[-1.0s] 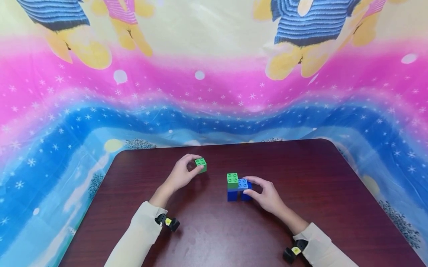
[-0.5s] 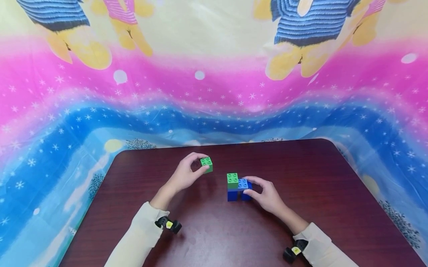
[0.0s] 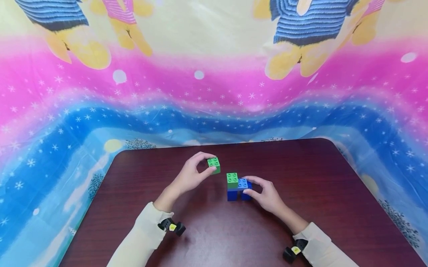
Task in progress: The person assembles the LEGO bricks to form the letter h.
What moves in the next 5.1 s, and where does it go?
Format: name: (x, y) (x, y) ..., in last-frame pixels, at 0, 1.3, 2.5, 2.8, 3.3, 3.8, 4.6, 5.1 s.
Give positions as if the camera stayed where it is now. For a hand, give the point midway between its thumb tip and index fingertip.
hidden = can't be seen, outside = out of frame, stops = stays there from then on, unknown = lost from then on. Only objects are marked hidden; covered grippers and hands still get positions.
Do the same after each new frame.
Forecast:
small green LEGO brick: (214, 165) (232, 172) stops
left hand: (218, 164) (236, 170) (237, 172) (237, 171) (236, 172) (236, 171) (235, 171) (232, 185)

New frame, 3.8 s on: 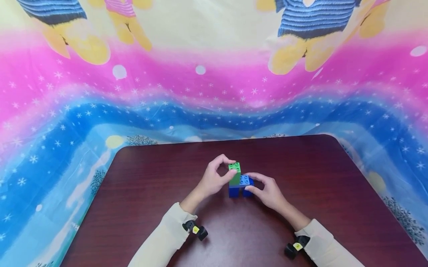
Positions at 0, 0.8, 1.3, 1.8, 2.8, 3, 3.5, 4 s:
small green LEGO brick: (235, 170) (234, 169) (234, 170) (234, 169) (231, 151) (231, 149) stops
blue and green LEGO assembly: (240, 185) (240, 185) (240, 185) (239, 186) (238, 176) (238, 175) (237, 172) (236, 171)
left hand: (238, 168) (237, 168) (234, 182) (233, 182) (232, 170) stops
right hand: (248, 182) (248, 181) (247, 182) (252, 184) (251, 177) (251, 176) stops

